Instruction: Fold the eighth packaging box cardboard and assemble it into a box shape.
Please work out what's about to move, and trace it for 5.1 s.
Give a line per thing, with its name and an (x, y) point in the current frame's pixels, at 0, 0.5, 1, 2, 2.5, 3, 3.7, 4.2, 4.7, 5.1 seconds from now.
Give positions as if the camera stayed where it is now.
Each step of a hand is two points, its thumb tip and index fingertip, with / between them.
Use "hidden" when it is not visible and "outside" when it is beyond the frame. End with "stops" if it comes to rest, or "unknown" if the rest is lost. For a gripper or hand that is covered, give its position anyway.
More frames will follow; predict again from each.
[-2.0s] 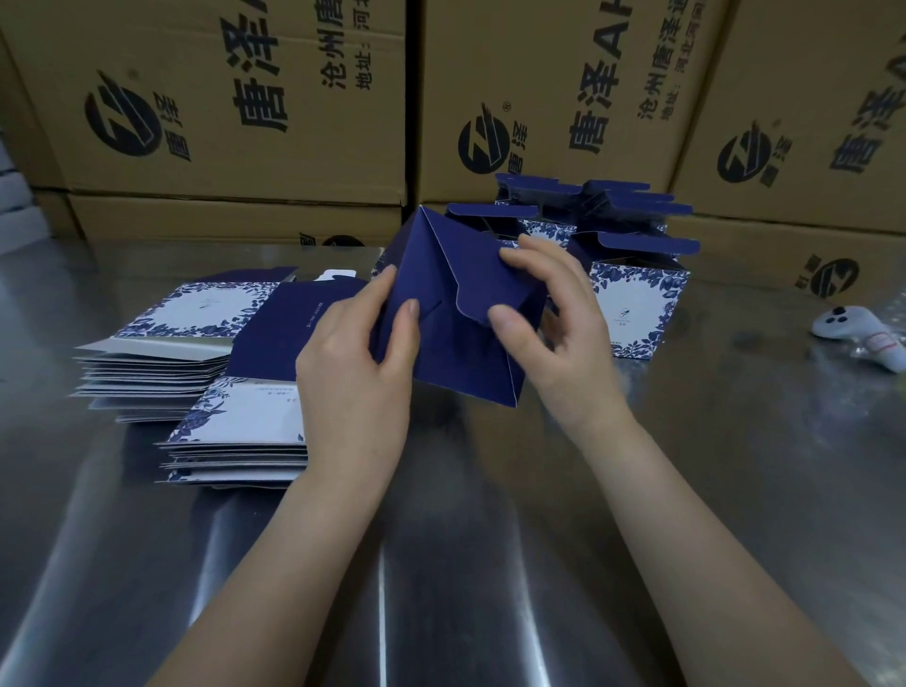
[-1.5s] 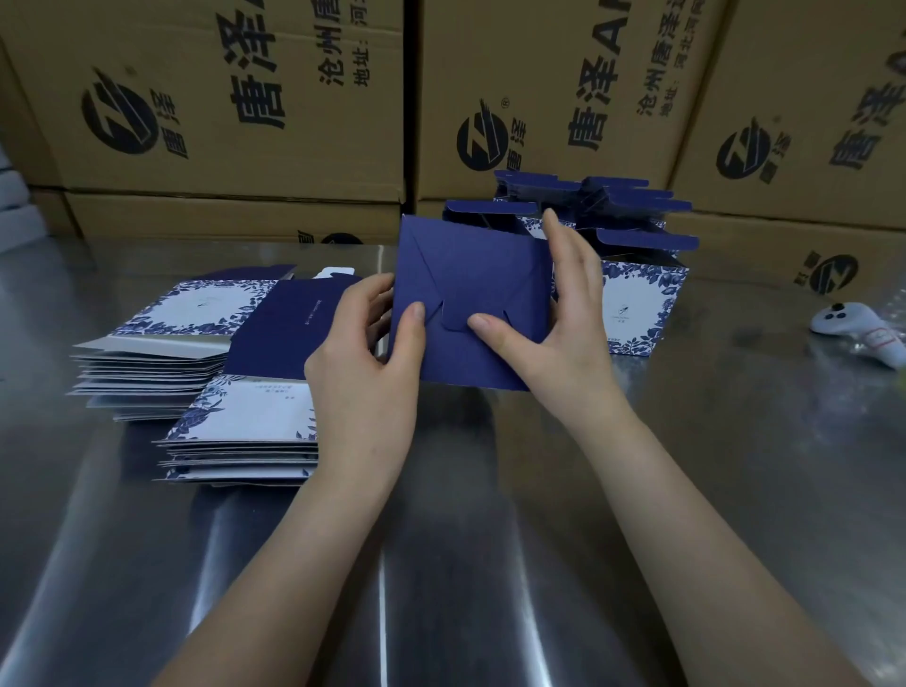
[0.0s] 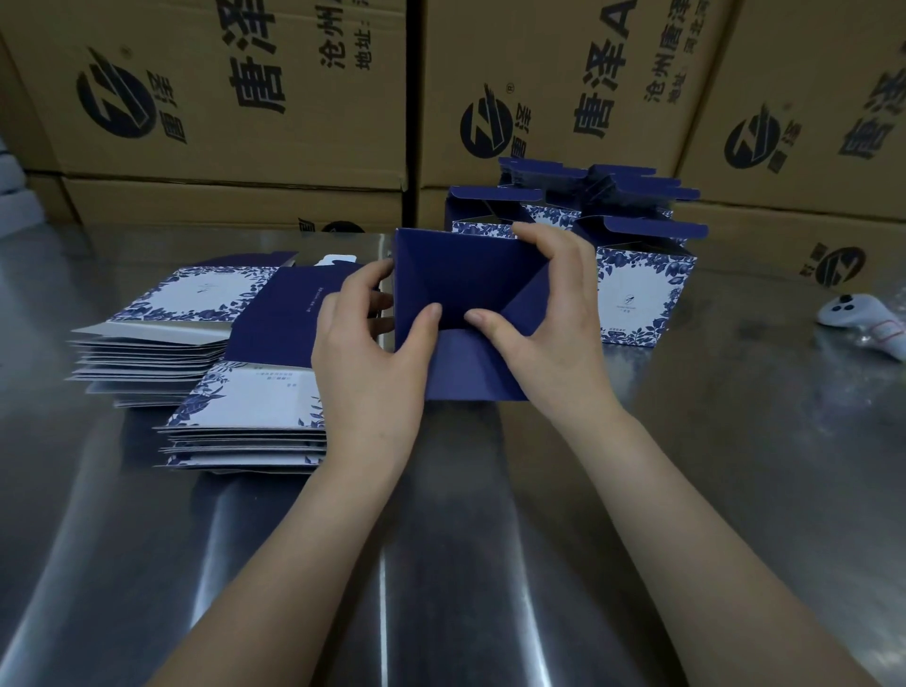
navy and white floral box: (467, 312) (476, 297) (479, 282) (490, 275) (498, 269) (503, 258) (417, 279) (420, 266) (465, 275) (474, 295)
left hand: (432, 299)/(393, 254) (392, 290)/(406, 245) (449, 331)/(423, 240) (474, 339)/(438, 240) (506, 368)/(492, 255) (370, 282)/(341, 244) (344, 287)/(359, 298) (361, 294)/(378, 300) (418, 334)/(378, 270) (411, 345)/(385, 280)
right hand: (473, 309)/(515, 234) (528, 266)/(529, 219) (495, 278)/(541, 210) (521, 257)/(556, 203) (491, 271)/(569, 205) (606, 247)/(566, 246) (565, 281)/(551, 267) (437, 319)/(414, 315) (460, 313)/(452, 277) (411, 329)/(425, 332)

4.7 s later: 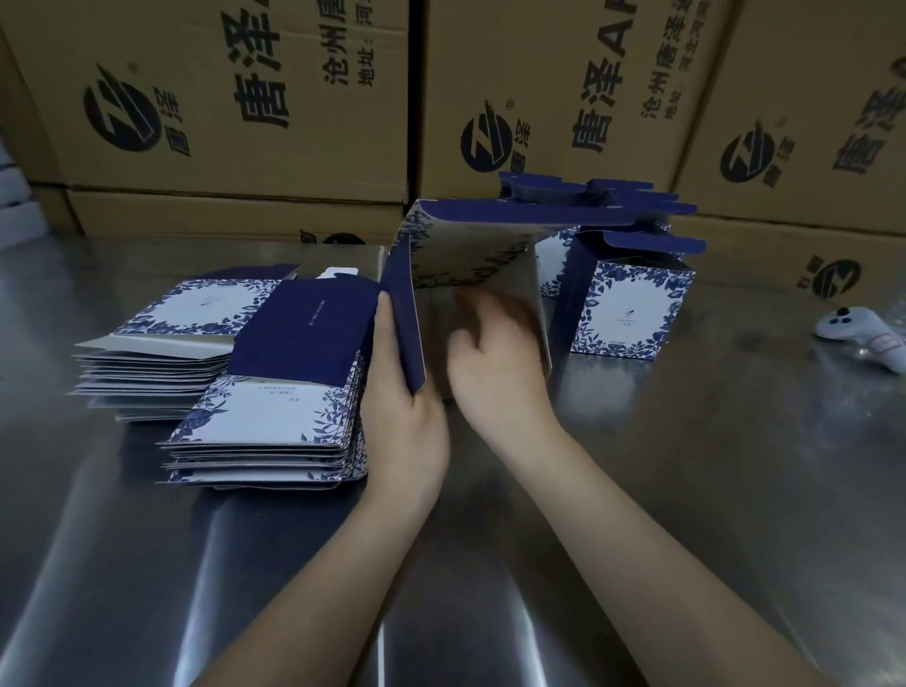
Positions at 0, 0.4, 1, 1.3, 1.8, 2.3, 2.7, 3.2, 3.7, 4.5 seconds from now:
navy and white floral box: (467, 290) (476, 309) (470, 302) (473, 303) (472, 299) (474, 300) (473, 310) (469, 314) stops
left hand: (421, 348)/(381, 285) (414, 360)/(388, 295) (405, 350)/(385, 301) (406, 349)/(384, 298) (403, 349)/(384, 297) (410, 353)/(385, 294) (409, 359)/(386, 296) (402, 356)/(383, 306) stops
right hand: (463, 328)/(454, 292) (413, 343)/(427, 345) (412, 343)/(440, 306) (408, 346)/(437, 331) (418, 334)/(433, 330) (414, 332)/(430, 329) (426, 345)/(433, 364) (439, 349)/(442, 363) (410, 360)/(426, 364) (391, 354)/(397, 344)

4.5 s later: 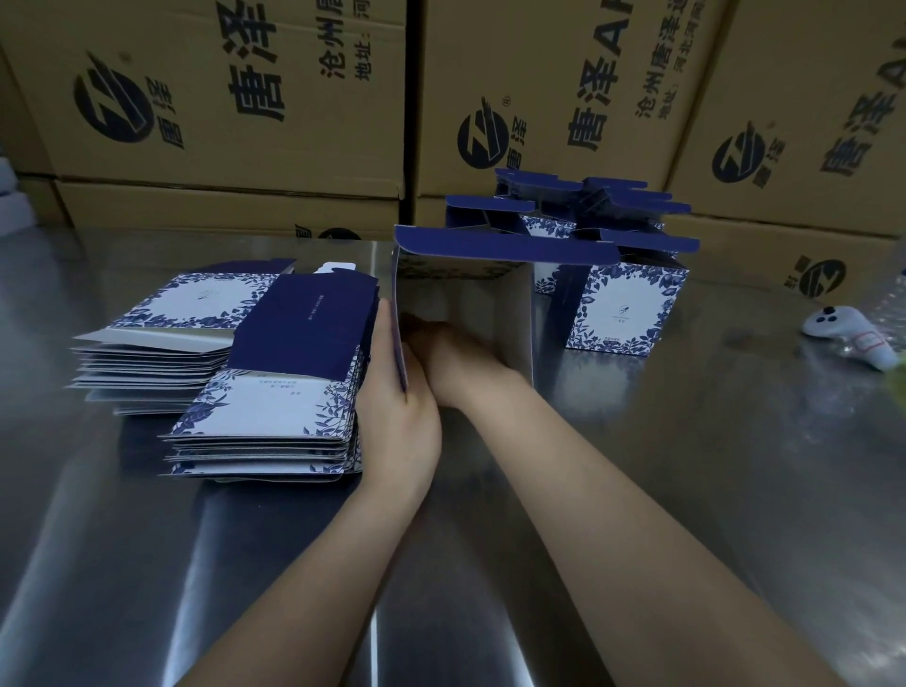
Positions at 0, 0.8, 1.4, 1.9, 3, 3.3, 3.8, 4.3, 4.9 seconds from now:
navy and white floral box: (464, 312) (460, 310) (460, 313) (457, 294) (475, 339) (483, 353) (489, 382) (488, 386) (480, 383)
left hand: (397, 349)/(386, 306) (405, 346)/(384, 293) (402, 351)/(381, 298) (402, 345)/(370, 287) (425, 298)/(389, 238) (422, 275)/(417, 245) (450, 328)/(454, 283) (439, 351)/(443, 280) (428, 297)/(437, 278)
right hand: (391, 349)/(396, 339) (406, 340)/(420, 362) (408, 353)/(422, 380) (417, 322)/(419, 357) (536, 284)/(532, 231) (541, 274)/(540, 227) (530, 288)/(527, 243) (525, 312)/(529, 257) (518, 310)/(516, 300)

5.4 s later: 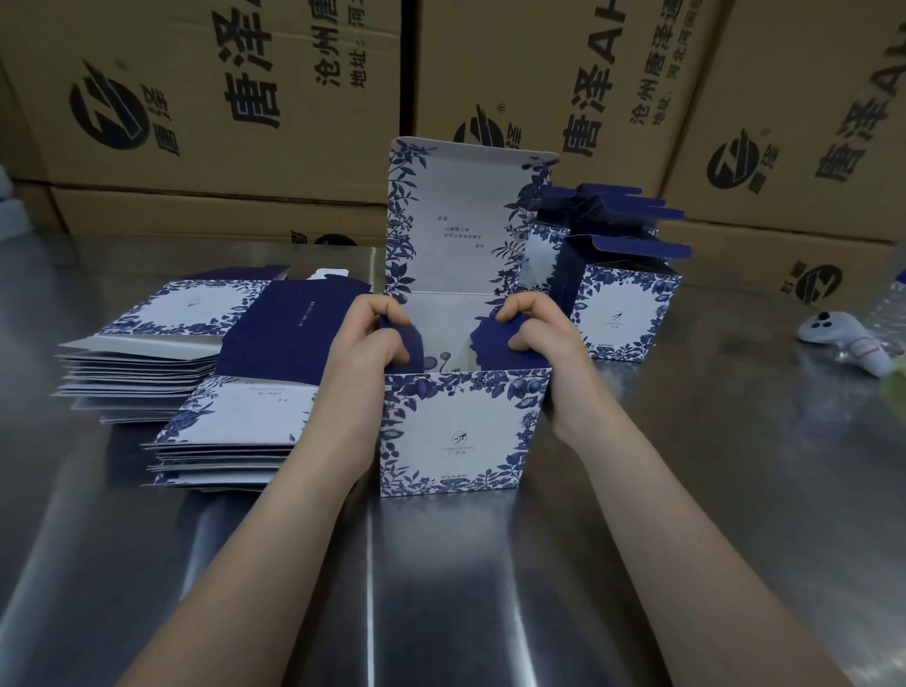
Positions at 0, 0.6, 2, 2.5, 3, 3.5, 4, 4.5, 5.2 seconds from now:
navy and white floral box: (459, 394) (458, 392) (459, 393) (463, 392) (465, 392) (466, 384) (459, 368) (458, 366) (452, 361)
left hand: (403, 357)/(413, 324) (407, 337)/(418, 309) (388, 314)/(351, 246) (392, 313)/(387, 283) (387, 328)/(400, 302) (395, 312)/(410, 294) (400, 309)/(401, 275) (436, 334)/(443, 308) (433, 337)/(446, 315)
right hand: (508, 345)/(502, 325) (499, 335)/(483, 308) (516, 314)/(522, 267) (516, 313)/(507, 290) (526, 311)/(512, 291) (534, 317)/(511, 302) (527, 309)/(508, 293) (487, 331)/(489, 311) (474, 342)/(479, 317)

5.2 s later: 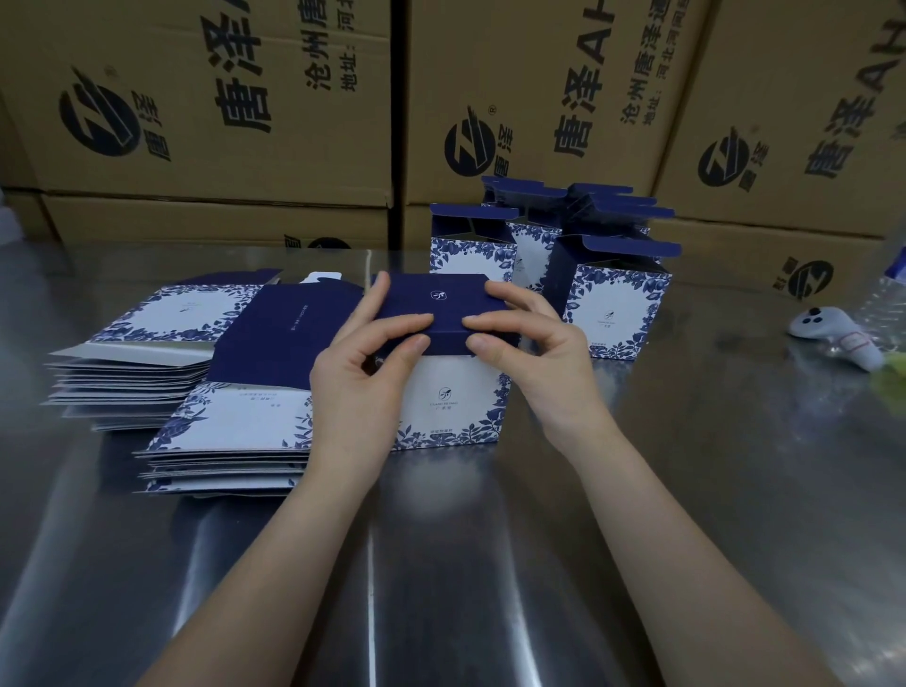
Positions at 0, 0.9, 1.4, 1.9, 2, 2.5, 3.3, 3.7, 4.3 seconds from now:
left hand: (424, 340)/(436, 318) (436, 334)/(445, 317) (423, 334)/(432, 311) (408, 333)/(424, 314) (406, 332)/(409, 322) (390, 331)/(403, 322) (388, 332)/(406, 322) (382, 332)/(403, 321) (400, 336)/(406, 314)
right hand: (465, 344)/(469, 318) (448, 342)/(460, 323) (456, 339)/(459, 318) (472, 337)/(469, 320) (471, 336)/(471, 320) (487, 329)/(481, 316) (497, 328)/(487, 318) (500, 335)/(492, 322) (476, 342)/(482, 322)

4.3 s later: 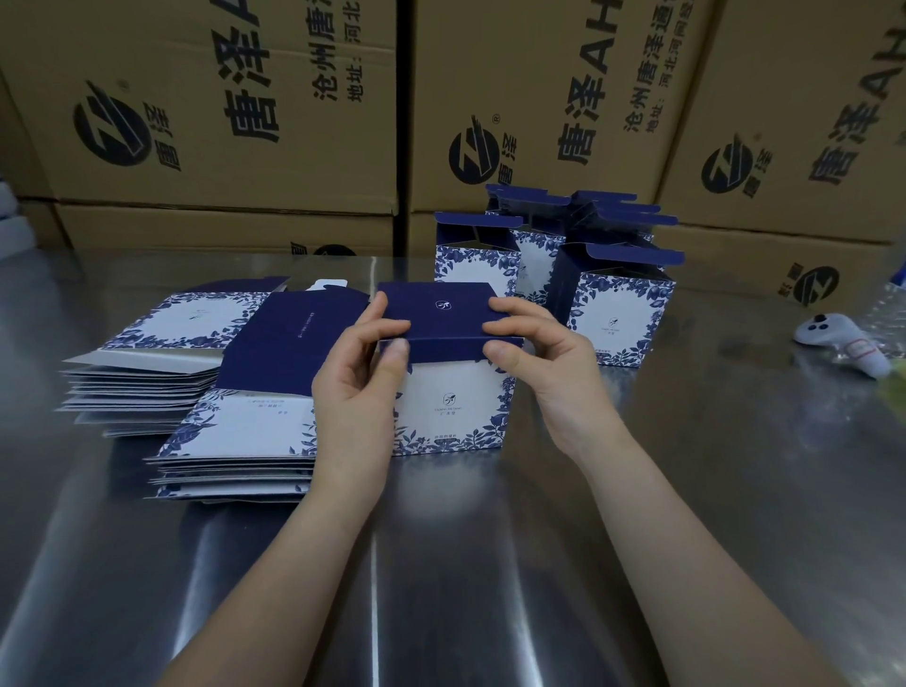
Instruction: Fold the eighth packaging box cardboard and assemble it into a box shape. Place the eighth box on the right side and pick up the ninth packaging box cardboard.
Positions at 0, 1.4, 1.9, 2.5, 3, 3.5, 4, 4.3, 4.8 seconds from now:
navy and white floral box: (447, 368) (461, 358) (526, 335) (574, 333) (584, 327) (580, 306) (569, 298) stops
navy and white floral box: (614, 307) (614, 307) (614, 307) (655, 292) (677, 294) (670, 309) stops
left hand: (405, 344)/(412, 323) (414, 341)/(394, 297) (443, 397)/(483, 392) (458, 412)/(493, 416) (467, 425)/(495, 434) (488, 448)/(518, 457) (477, 407)/(505, 405) (407, 361)/(428, 338) (340, 366)/(306, 323)
right hand: (481, 350)/(487, 330) (488, 333)/(487, 318) (558, 316)/(555, 298) (624, 315)/(627, 299) (625, 325)/(637, 283) (559, 360)/(576, 298) (535, 371)/(523, 331) (482, 370)/(463, 361) (493, 398)/(466, 392)

